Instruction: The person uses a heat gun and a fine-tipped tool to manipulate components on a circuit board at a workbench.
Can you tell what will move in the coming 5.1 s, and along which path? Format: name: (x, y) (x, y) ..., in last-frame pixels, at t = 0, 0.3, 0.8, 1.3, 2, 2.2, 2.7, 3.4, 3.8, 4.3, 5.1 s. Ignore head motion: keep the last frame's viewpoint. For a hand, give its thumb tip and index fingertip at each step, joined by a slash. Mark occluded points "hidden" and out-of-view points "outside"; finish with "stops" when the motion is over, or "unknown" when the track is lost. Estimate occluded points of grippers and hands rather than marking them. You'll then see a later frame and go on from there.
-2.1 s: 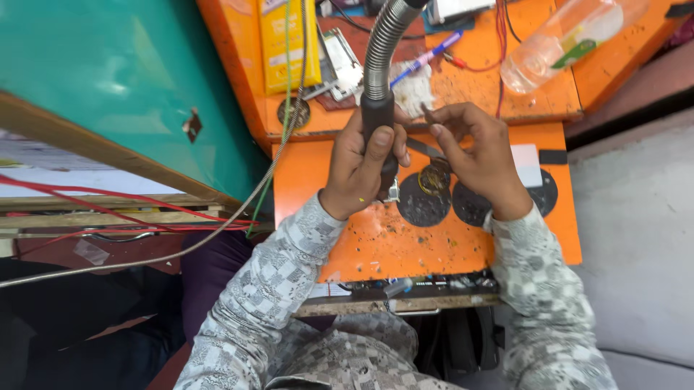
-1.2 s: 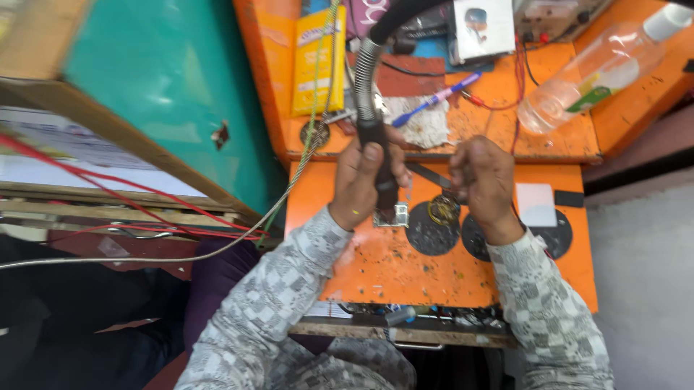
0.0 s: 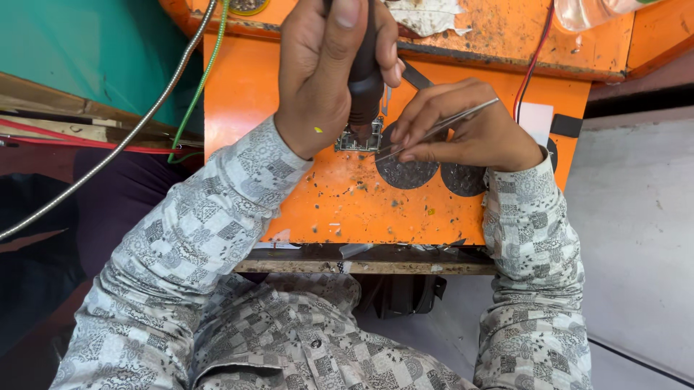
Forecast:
black hot air gun with hose: (367, 46) (363, 8) (367, 15) (369, 1) (360, 17) (371, 46) (382, 51) (382, 43) (378, 48) stops
metal tweezers: (439, 128) (455, 123) (485, 112) (487, 96) (485, 105) (475, 120) (450, 138) (441, 148) (440, 147) stops
left hand: (345, 12)/(375, 45) (356, 6)/(397, 2) outside outside (350, 7)/outside (343, 29)/(376, 22) (372, 16)/(400, 44) (373, 14)/(397, 45) (371, 9)/(401, 37) (368, 14)/(399, 43) (368, 13)/(397, 44)
right hand: (404, 157)/(410, 146) (416, 152)/(428, 144) (439, 137)/(455, 127) (456, 105)/(464, 94) (434, 141)/(442, 127) (439, 141)/(441, 139) (421, 152)/(428, 148) (409, 158)/(418, 152) (405, 159)/(418, 153) (400, 161)/(413, 152) (400, 163)/(412, 154)

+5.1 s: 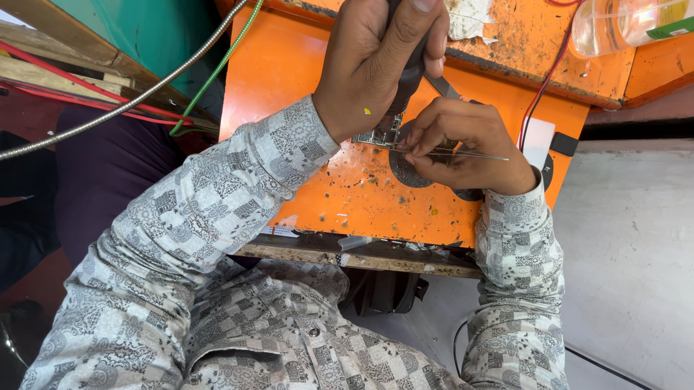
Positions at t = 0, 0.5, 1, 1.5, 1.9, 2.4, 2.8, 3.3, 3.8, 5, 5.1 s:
black hot air gun with hose: (418, 46) (418, 43) (419, 43) (418, 43) (417, 37) outside outside outside (412, 2) (420, 17) (421, 16)
metal tweezers: (445, 153) (450, 147) (444, 146) (444, 147) (443, 148) (452, 144) (454, 141) (449, 144) (454, 149) (443, 147) (445, 148)
left hand: (421, 9)/(434, 45) (416, 8)/(432, 44) (421, 7)/(435, 42) (421, 7)/(434, 43) outside/(445, 12) outside outside outside outside outside outside
right hand: (409, 161)/(422, 154) (411, 150)/(431, 147) (410, 150)/(429, 147) (408, 152)/(430, 149) (408, 152)/(430, 149) (415, 153)/(433, 146) (417, 151)/(434, 145) (417, 153)/(432, 148) stops

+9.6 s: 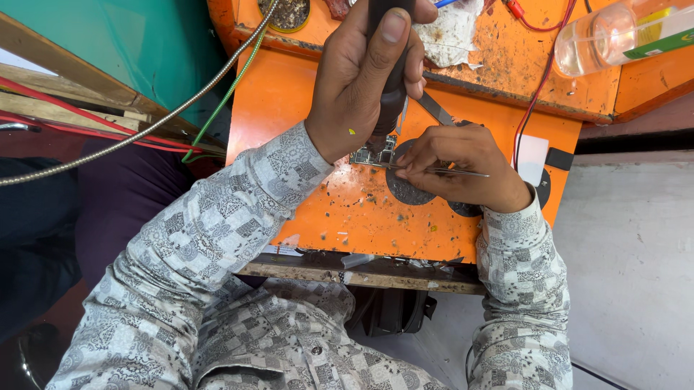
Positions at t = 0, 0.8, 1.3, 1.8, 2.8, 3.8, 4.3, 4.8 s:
left hand: (387, 29)/(422, 26) (390, 26)/(425, 22) (386, 29)/(418, 35) (385, 33)/(411, 56) (393, 29)/(412, 65) (397, 31)/(417, 61) (391, 29)/(410, 62) (388, 21)/(426, 26)

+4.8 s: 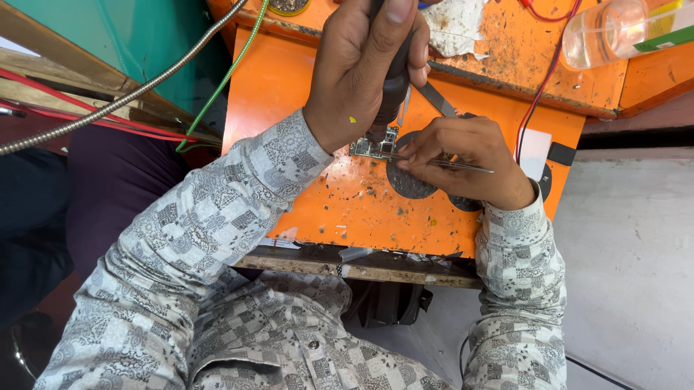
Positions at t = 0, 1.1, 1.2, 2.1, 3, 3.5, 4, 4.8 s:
left hand: (391, 8)/(429, 15) (389, 11)/(424, 16) (389, 12)/(424, 18) (395, 15)/(414, 49) (398, 15)/(416, 47) (397, 14)/(414, 56) (399, 10)/(416, 55) (402, 14)/(419, 46)

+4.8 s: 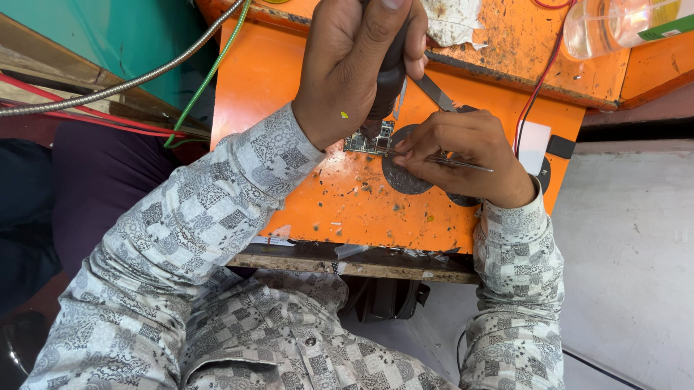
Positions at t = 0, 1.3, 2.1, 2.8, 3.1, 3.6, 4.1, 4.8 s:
metal tweezers: (434, 159) (449, 153) (448, 156) (445, 156) (445, 156) (444, 157) (442, 158) (434, 163)
left hand: (392, 1)/(411, 37) (392, 4)/(427, 7) (390, 5)/(425, 5) (392, 7)/(427, 1) stops
right hand: (401, 163)/(418, 160) (411, 146)/(429, 147) (410, 153)/(427, 153) (407, 154)/(426, 154) (407, 154)/(424, 153) (405, 155)/(424, 152) (403, 158)/(421, 157) (396, 166)/(417, 163)

